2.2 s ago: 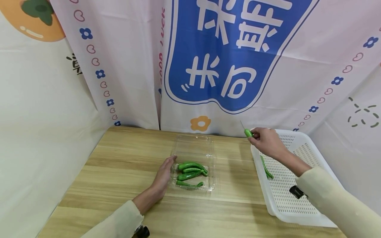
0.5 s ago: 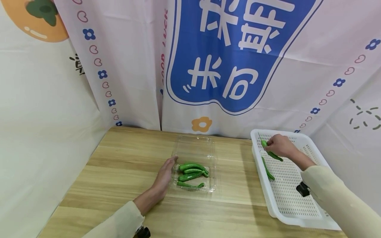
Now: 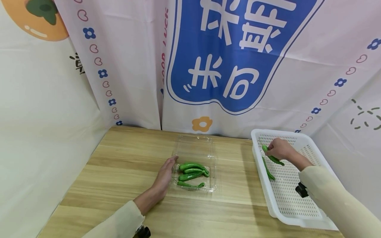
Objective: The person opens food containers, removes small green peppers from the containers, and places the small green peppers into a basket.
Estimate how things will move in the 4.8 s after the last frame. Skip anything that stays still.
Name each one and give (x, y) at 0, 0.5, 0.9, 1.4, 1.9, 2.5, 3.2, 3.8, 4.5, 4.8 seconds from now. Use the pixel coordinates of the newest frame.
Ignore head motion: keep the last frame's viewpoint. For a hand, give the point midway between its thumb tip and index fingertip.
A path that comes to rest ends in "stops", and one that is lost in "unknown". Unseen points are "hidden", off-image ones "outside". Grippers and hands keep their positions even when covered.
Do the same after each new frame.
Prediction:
small green pepper: (272, 157) (274, 163) (273, 166) (273, 168) (271, 169) stops
right hand: (263, 154) (264, 160) (265, 163) (265, 165) (263, 165) (263, 159) (260, 145) (244, 143) (221, 155) (213, 159)

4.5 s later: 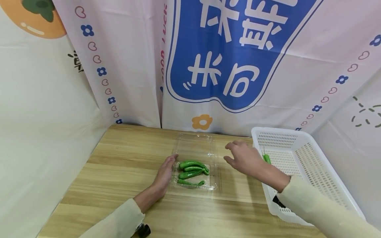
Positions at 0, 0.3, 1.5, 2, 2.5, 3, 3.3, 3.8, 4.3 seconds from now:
small green pepper: (191, 183) (191, 183) (191, 183) (191, 183) (186, 182) (185, 180) (185, 179) (187, 177) (188, 175)
right hand: (221, 153) (213, 158) (191, 178) (185, 182) (186, 182) (186, 180) stops

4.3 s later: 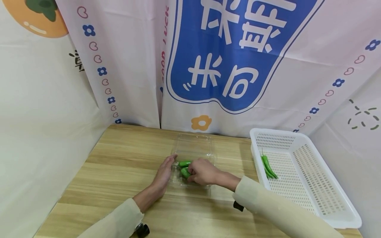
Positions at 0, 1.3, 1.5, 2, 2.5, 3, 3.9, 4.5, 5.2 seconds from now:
small green pepper: (188, 175) (194, 174) (196, 173) (204, 168) (212, 160) (226, 153) (256, 141) (268, 143) (276, 156)
right hand: (187, 179) (194, 176) (195, 175) (203, 171) (208, 163) (221, 156) (250, 144) (262, 146) (268, 158)

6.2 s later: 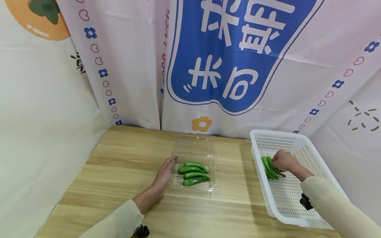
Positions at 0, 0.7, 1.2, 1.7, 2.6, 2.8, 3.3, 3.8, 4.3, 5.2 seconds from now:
right hand: (270, 164) (268, 167) (269, 161) (271, 150) (252, 145) (246, 146) (230, 152) (215, 159) (202, 171) (193, 181)

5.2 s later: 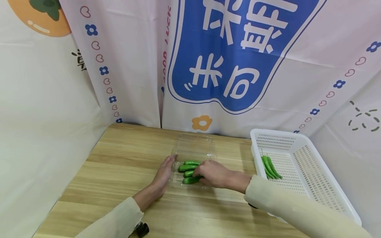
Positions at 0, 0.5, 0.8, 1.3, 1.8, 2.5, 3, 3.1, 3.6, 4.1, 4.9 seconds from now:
small green pepper: (190, 173) (188, 173) (187, 173) (187, 173) (187, 172) hidden hidden hidden hidden (206, 163) (228, 156)
right hand: (193, 180) (189, 182) (188, 183) (189, 182) (187, 179) (190, 180) (193, 176) (194, 176) (198, 170) (206, 165) (226, 158)

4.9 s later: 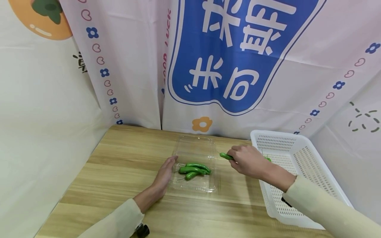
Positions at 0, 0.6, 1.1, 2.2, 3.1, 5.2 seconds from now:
small green pepper: (228, 157) (246, 154) (260, 153) (278, 148) (277, 160) (277, 170)
right hand: (226, 159) (243, 157) (255, 156) (274, 153) (273, 162) (274, 164)

